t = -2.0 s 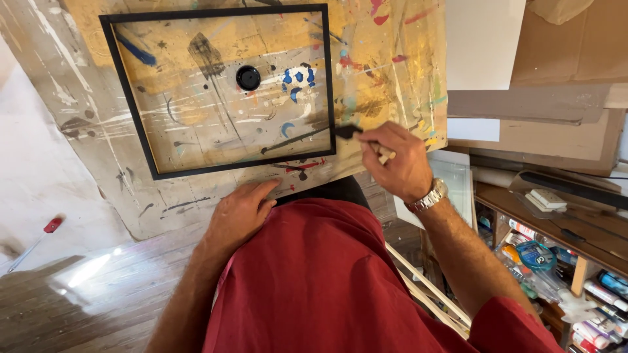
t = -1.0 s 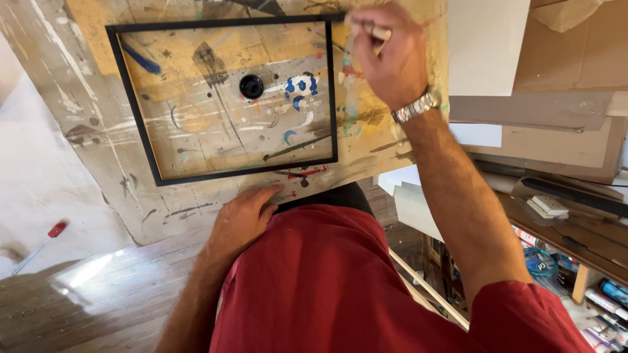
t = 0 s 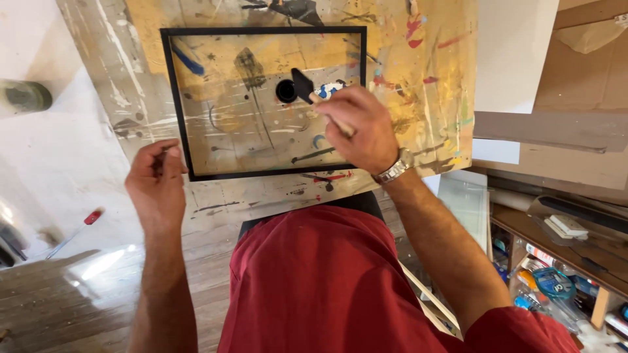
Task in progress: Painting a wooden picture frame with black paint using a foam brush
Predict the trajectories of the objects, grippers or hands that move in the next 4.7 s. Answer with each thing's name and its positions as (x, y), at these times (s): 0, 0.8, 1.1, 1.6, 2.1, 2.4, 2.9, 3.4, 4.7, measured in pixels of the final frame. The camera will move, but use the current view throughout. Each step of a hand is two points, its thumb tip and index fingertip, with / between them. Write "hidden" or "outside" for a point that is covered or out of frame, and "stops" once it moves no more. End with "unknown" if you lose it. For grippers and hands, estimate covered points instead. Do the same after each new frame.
black wooden picture frame: (268, 103) (268, 103) (277, 103) (294, 98) (312, 78) stops
black foam brush with wooden handle: (316, 100) (370, 108) (395, 131) (546, 150) (411, 189) (417, 142) (482, 116) (505, 104) (292, 105)
left hand: (172, 147)/(174, 140) (167, 153)/(172, 158) (180, 168)/(187, 165) (191, 171)/(198, 166) (174, 149)/(194, 151) (174, 151)/(187, 157) (175, 154)/(181, 161) stops
right hand: (332, 115)/(317, 108) (380, 121)/(382, 113) (411, 150)/(410, 139) (545, 178)/(558, 166) (424, 196)/(433, 191) (404, 151)/(407, 155) (489, 123)/(484, 129) (494, 108)/(506, 115) (294, 123)/(292, 124)

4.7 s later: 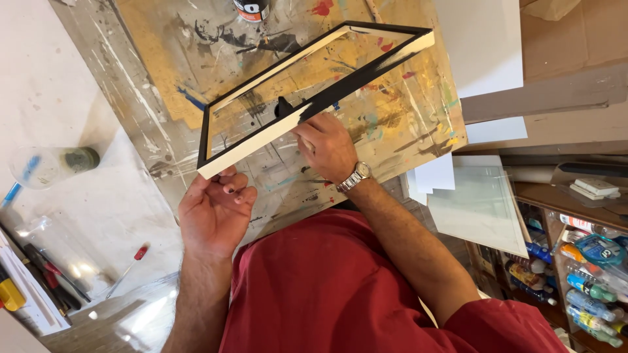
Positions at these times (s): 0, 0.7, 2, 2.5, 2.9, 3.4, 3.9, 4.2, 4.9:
black wooden picture frame: (302, 90) (303, 95) (307, 93) (307, 92) (306, 93) (306, 91) (304, 86) (302, 83) (302, 77)
black foam brush with wooden handle: (292, 118) (455, 114) (446, 85) (454, 81) (365, 128) (299, 174) (314, 139) (374, 104) (377, 103)
left hand: (206, 172)/(211, 175) (207, 173)/(213, 176) (213, 181)/(220, 186) (214, 181)/(220, 185) (213, 178)/(219, 177) (214, 176)/(219, 178) (213, 173)/(219, 174) (211, 167)/(215, 172) (210, 163)/(221, 166)
right hand: (297, 132)/(295, 134) (457, 123)/(465, 125) (443, 86)/(456, 83) (451, 77)/(465, 82) (381, 127)/(393, 149) (301, 189)/(291, 188) (321, 134)/(319, 135) (392, 95)/(387, 100) (408, 102)/(405, 96)

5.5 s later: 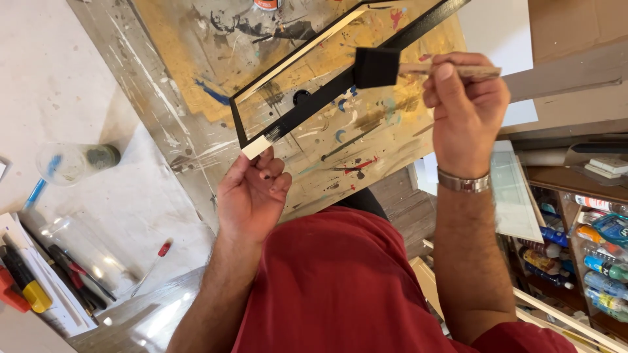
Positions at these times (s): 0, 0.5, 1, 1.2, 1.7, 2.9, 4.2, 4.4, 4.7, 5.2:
black wooden picture frame: (336, 63) (335, 62) (333, 62) (332, 62) (334, 63) (336, 64) (348, 96) (346, 98) (331, 120) (304, 115)
black foam brush with wooden handle: (412, 69) (350, 105) (284, 146) (312, 126) (344, 116) (362, 109) (410, 111) (414, 117) (436, 107) (460, 35)
left hand: (246, 153)/(252, 156) (244, 152)/(255, 154) (246, 154)/(251, 152) (249, 153)/(257, 149) (249, 153)/(256, 148) (248, 154)/(255, 155) (259, 165)/(273, 155) (250, 137)/(259, 129) (255, 173)/(258, 169) (319, 189)/(315, 188)
right hand: (440, 65)/(438, 60) (373, 104)/(376, 96) (296, 145)/(291, 135) (331, 125)/(326, 118) (369, 118)/(362, 120) (375, 128)/(364, 130) (444, 118)/(434, 109) (442, 125)/(434, 118) (467, 114)/(457, 108) (497, 37)/(489, 40)

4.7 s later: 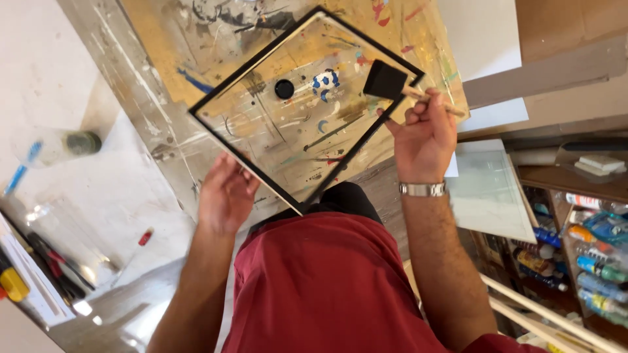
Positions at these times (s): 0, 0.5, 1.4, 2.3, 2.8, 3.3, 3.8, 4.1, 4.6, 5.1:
black wooden picture frame: (307, 104) (280, 99) (281, 63) (301, 64) (296, 63) (296, 60) (302, 57) (301, 57) (299, 61) (296, 63)
black foam brush with wooden handle: (410, 91) (435, 22) (296, 93) (413, 91) (380, 120) (422, 81) (439, 56) (480, 44) (467, 37) (500, 18)
left hand: (233, 159)/(237, 154) (297, 174)/(291, 172) (269, 139)/(268, 129) (295, 159)/(287, 135) (291, 166)/(281, 149) (289, 162)/(284, 135) (291, 161)/(295, 144) (285, 164)/(289, 141) (274, 168)/(276, 130) (257, 175)/(276, 137)
right hand: (440, 97)/(431, 92) (470, 23)/(463, 26) (308, 114)/(320, 120) (413, 106)/(414, 118) (378, 127)/(388, 136) (431, 98)/(434, 108) (460, 50)/(462, 49) (514, 30)/(508, 38) (497, 17)/(492, 23) outside/(531, 13)

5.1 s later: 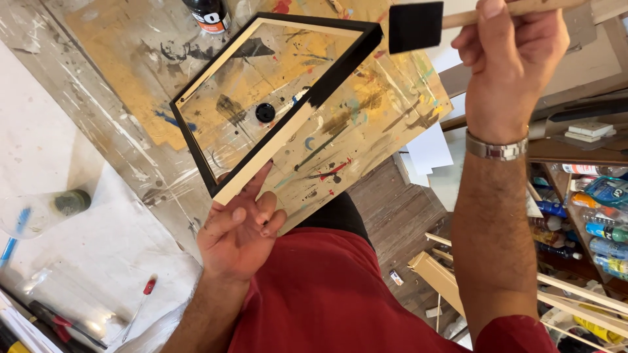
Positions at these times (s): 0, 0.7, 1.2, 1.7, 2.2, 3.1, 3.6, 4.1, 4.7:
black foam brush with wooden handle: (459, 20) (446, 48) (395, 80) (344, 140) (307, 196) (273, 117) (272, 116) (382, 98) (351, 118)
left hand: (244, 214)/(258, 171) (246, 215)/(249, 176) (247, 217)/(241, 194) (225, 216)/(221, 234) (218, 210)/(216, 231) (209, 226)/(222, 179) (208, 222)/(224, 186) (217, 217)/(231, 184) (214, 214)/(231, 206)
right hand: outside/(489, 10) (474, 30)/(471, 39) (413, 103)/(403, 114) (371, 158)/(345, 186) (340, 232)/(318, 232) (284, 127)/(283, 123) (281, 126)/(288, 133) (421, 84)/(405, 83) (377, 98)/(365, 102)

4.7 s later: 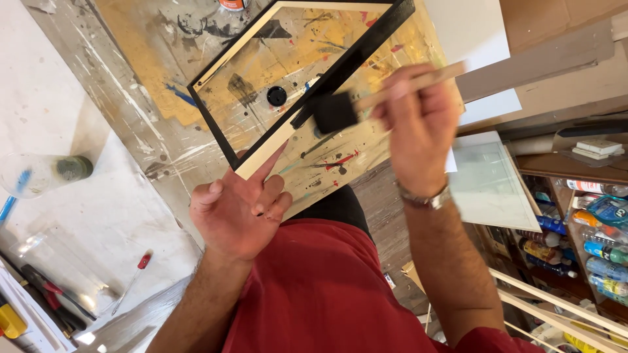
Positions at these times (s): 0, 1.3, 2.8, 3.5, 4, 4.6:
black wooden picture frame: (286, 71) (290, 73) (298, 82) (300, 79) (302, 80) (302, 83)
black foam brush with wooden handle: (371, 101) (316, 151) (325, 169) (449, 64) (307, 205) (297, 223)
left hand: (223, 186)/(241, 180) (208, 167)/(244, 158) (250, 186)/(255, 168) (252, 184)/(252, 177) (250, 181)/(256, 172) (254, 186)/(258, 176)
right hand: (399, 82)/(386, 86) (336, 140)/(326, 137) (346, 159)/(339, 158) (484, 55)/(480, 53) (316, 223)/(321, 215) (306, 280)/(285, 260)

